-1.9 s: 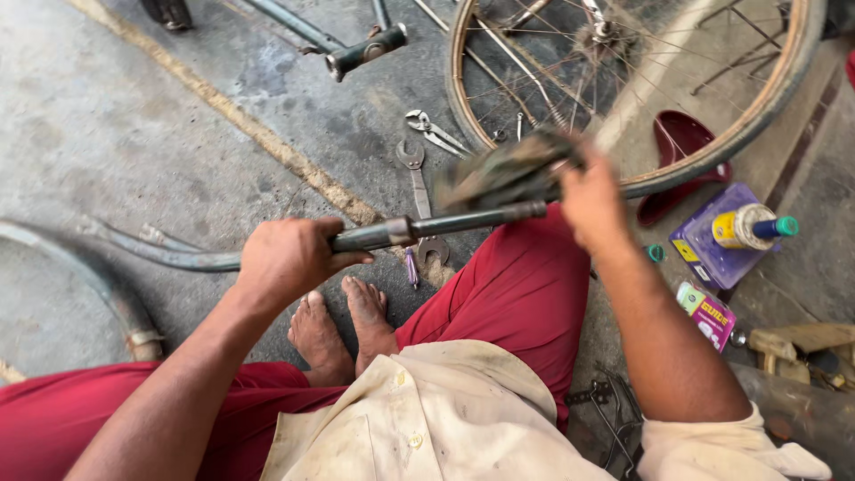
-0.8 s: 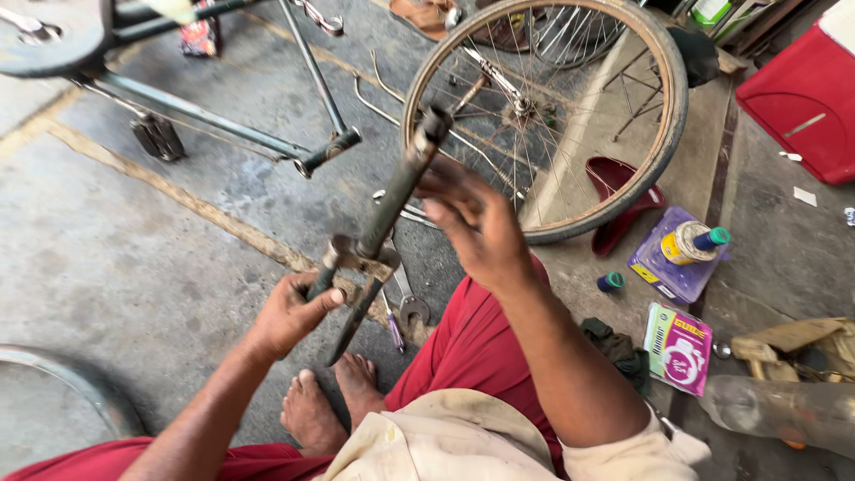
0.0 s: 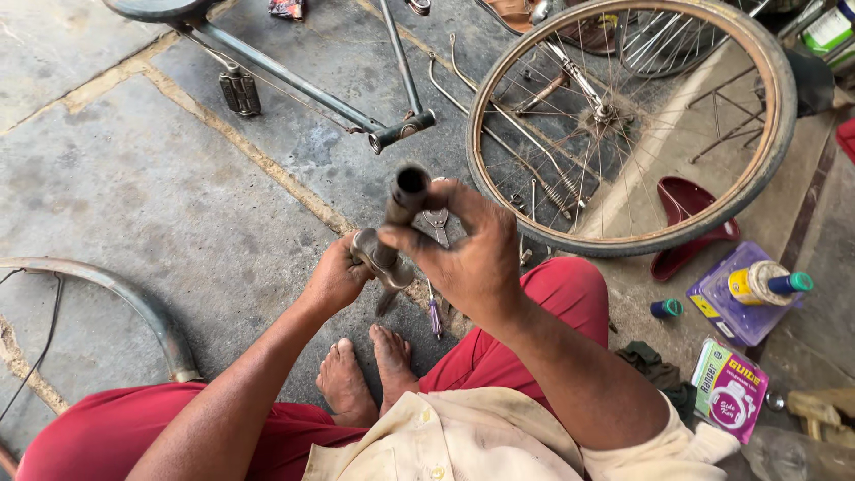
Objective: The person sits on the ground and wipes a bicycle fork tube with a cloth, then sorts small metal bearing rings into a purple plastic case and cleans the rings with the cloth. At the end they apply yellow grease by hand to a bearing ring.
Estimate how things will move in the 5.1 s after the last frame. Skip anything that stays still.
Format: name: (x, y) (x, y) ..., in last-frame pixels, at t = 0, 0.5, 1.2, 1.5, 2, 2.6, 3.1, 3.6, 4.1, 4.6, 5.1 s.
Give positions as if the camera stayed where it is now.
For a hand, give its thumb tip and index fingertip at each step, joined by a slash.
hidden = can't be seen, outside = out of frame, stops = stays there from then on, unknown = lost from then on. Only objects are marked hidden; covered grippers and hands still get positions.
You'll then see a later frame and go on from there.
dark green bicycle fork: (381, 257) (378, 253) (390, 197) (385, 208) (375, 195) (351, 211) (358, 232) (395, 236) (398, 230) (409, 232) (411, 234)
dark green cloth rag: (655, 370) (655, 370) (655, 370) (655, 370) (655, 370) (655, 370) (643, 376) (595, 462) (612, 473) stops
clear plastic bottle with green cap: (799, 458) (799, 458) (799, 458) (799, 458) (799, 458) (799, 458) (799, 458) (799, 458) outside outside outside
left hand: (382, 264)/(379, 254) (413, 235)/(400, 253) (405, 232)/(392, 231) (410, 236)/(402, 235) (401, 216)/(396, 213) (351, 217)/(347, 208) (351, 246)/(345, 242) (381, 259)/(371, 253) (391, 255)/(378, 244) (398, 254)/(386, 239) (396, 238)/(380, 233)
right hand: (385, 235)/(405, 206) (361, 132)/(406, 120) (434, 77)/(418, 68) (437, 94)/(423, 79) (394, 347)/(414, 337) (358, 395)/(363, 354) (617, 366)/(669, 347) outside/(621, 478) outside outside outside

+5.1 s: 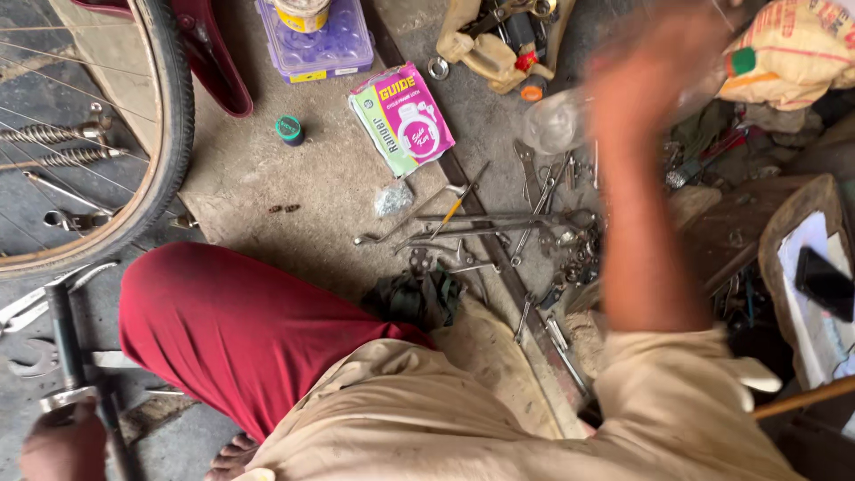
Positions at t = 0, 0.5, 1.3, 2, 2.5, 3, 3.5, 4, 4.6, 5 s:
yellow grease tub topped by a small green-capped bottle: (302, 11) (302, 11) (302, 11) (334, 130) (257, 153) stops
pink and green packet: (401, 119) (401, 119) (401, 119) (401, 119) (401, 119) (403, 146) stops
purple plastic case: (317, 32) (317, 32) (317, 32) (317, 32) (317, 32) (317, 32) (332, 20) (332, 73) (372, 83) (360, 79)
metal bearing ring: (438, 67) (438, 67) (269, 296) (231, 338) (226, 340) (215, 347) (137, 468) (134, 457) (131, 466) (128, 456)
left hand: (93, 388)/(77, 407) (76, 374)/(65, 381) (253, 246)/(262, 265) (196, 279)/(218, 288) (194, 284)/(214, 290) (186, 299)/(210, 306) (119, 401)/(152, 404) (125, 392)/(156, 398) (118, 402)/(150, 406) (117, 393)/(147, 398)
right hand: (625, 57)/(670, 8) (427, 108)/(439, 88) (336, 59)/(349, 10) (334, 166)/(339, 91) (259, 193)/(249, 127) (381, 140)/(378, 114) (365, 58)/(385, 58) (347, 32)/(349, 42) (414, 65)/(406, 50) (400, 11)/outside

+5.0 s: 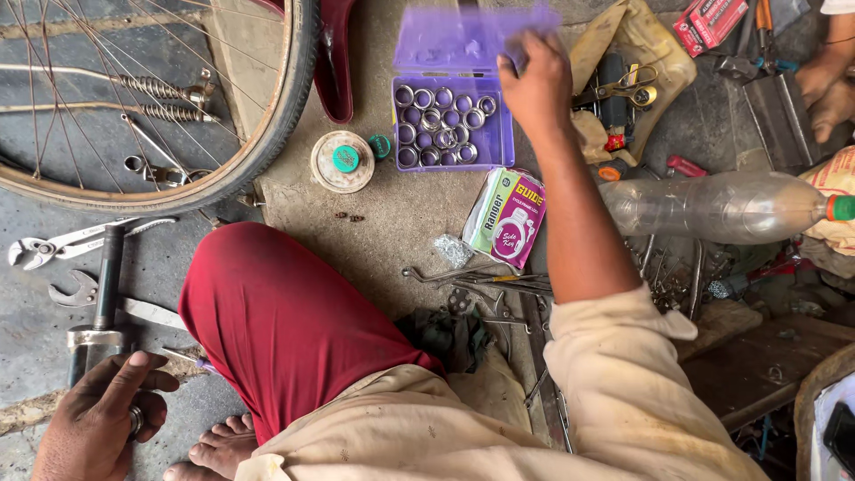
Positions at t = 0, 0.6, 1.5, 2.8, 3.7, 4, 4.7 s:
metal bearing ring: (134, 420) (142, 414) (164, 394) hidden (246, 286) stops
metal bearing ring: hidden hidden (451, 111) (298, 268) (271, 264) stops
left hand: (140, 354)/(163, 363) (132, 365)/(159, 370) (164, 374)/(185, 360) (305, 280)/(305, 276) (273, 274)/(274, 270) stops
right hand: (504, 62)/(519, 47) (459, 96)/(445, 83) (454, 126)/(455, 103) (416, 193)/(420, 181) (490, 151)/(471, 140) (494, 140)/(492, 125) (470, 147)/(482, 135)

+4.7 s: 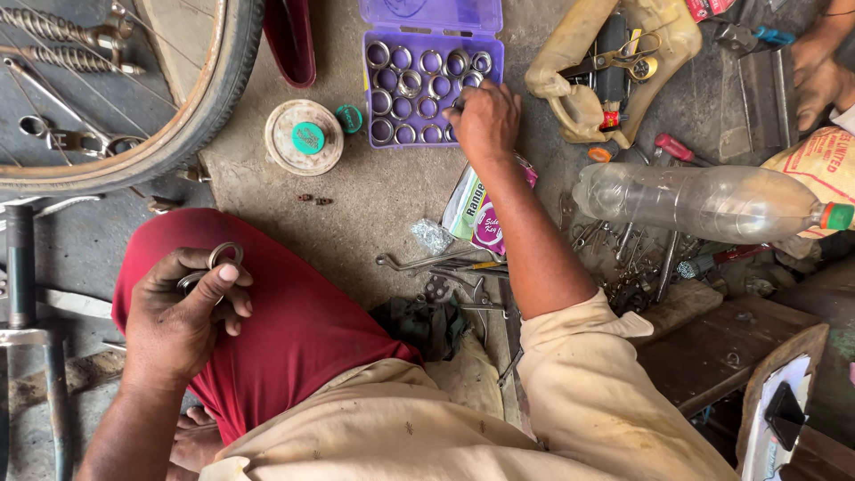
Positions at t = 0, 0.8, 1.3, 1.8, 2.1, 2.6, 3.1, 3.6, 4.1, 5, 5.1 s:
metal bearing ring: hidden hidden hidden (441, 105) (454, 112) (402, 207) stops
metal bearing ring: hidden (449, 104) (439, 88) hidden hidden hidden hidden hidden hidden hidden hidden
right hand: (450, 114)/(464, 102) (461, 107)/(462, 100) (436, 115)/(427, 101) (436, 103)/(436, 93) (451, 111)/(450, 98) (402, 207)/(407, 196) (473, 114)/(474, 91) (461, 83)/(461, 64) (485, 87)/(484, 63) (464, 75)/(455, 67) (456, 77)/(457, 64)

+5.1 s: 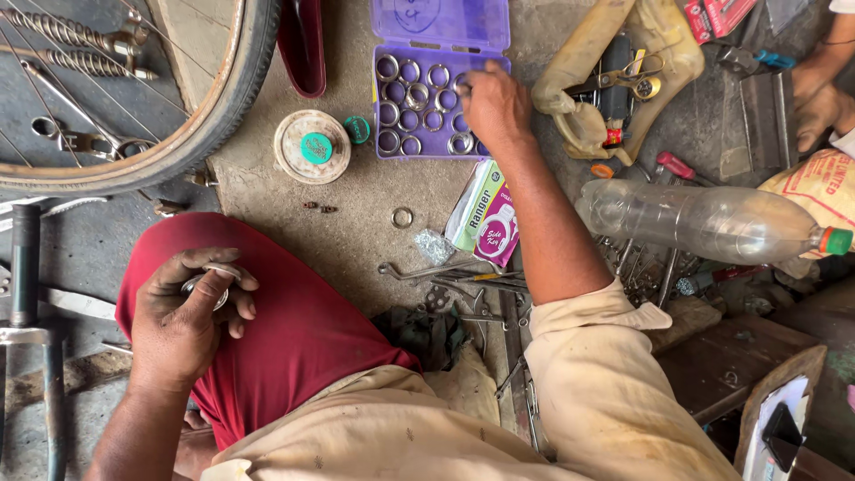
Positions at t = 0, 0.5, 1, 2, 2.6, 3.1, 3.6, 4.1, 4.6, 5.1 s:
metal bearing ring: hidden (440, 78) (459, 87) (442, 82) stops
metal bearing ring: hidden hidden hidden hidden hidden hidden hidden (418, 72) (465, 86) (464, 91)
right hand: (463, 92)/(465, 80) (438, 84)/(446, 75) (463, 87)/(466, 88) (457, 84)/(451, 87) (472, 95)/(470, 88) (476, 86)/(474, 88) (417, 94)/(404, 72) (429, 76)/(427, 75) (465, 89)/(471, 77) (423, 142)/(409, 129)

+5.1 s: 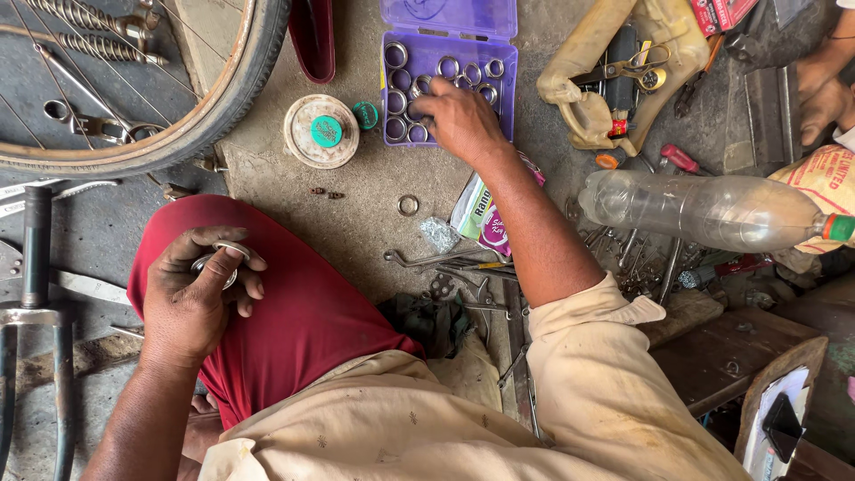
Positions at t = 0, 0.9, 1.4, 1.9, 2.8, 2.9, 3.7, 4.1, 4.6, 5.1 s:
metal bearing ring: (231, 250) (232, 249) (231, 251) (232, 252) (232, 252) (232, 251) (233, 251) (241, 252) (262, 248) (255, 269)
metal bearing ring: (418, 112) (446, 109) (502, 95) (472, 105) hidden hidden (465, 132) (453, 134) (428, 182) (417, 195)
metal bearing ring: hidden hidden (444, 111) (444, 111) (436, 137) (435, 138) (461, 124) (446, 127) (417, 180) (412, 192)
left hand: (233, 249)/(241, 240) (232, 249)/(241, 242) (231, 251)/(239, 244) (232, 251)/(240, 242) (233, 250)/(241, 242) (232, 250)/(241, 243) (234, 251)/(242, 242) (244, 251)/(243, 244) (260, 250)/(262, 246) (260, 259)/(263, 228)
right hand: (430, 125)/(417, 112) (446, 106)/(447, 90) (505, 94)/(506, 88) (452, 111)/(464, 108) (447, 135)/(447, 139) (447, 135)/(449, 138) (471, 100)/(464, 100) (455, 132)/(448, 100) (436, 165)/(424, 158) (409, 199)/(412, 175)

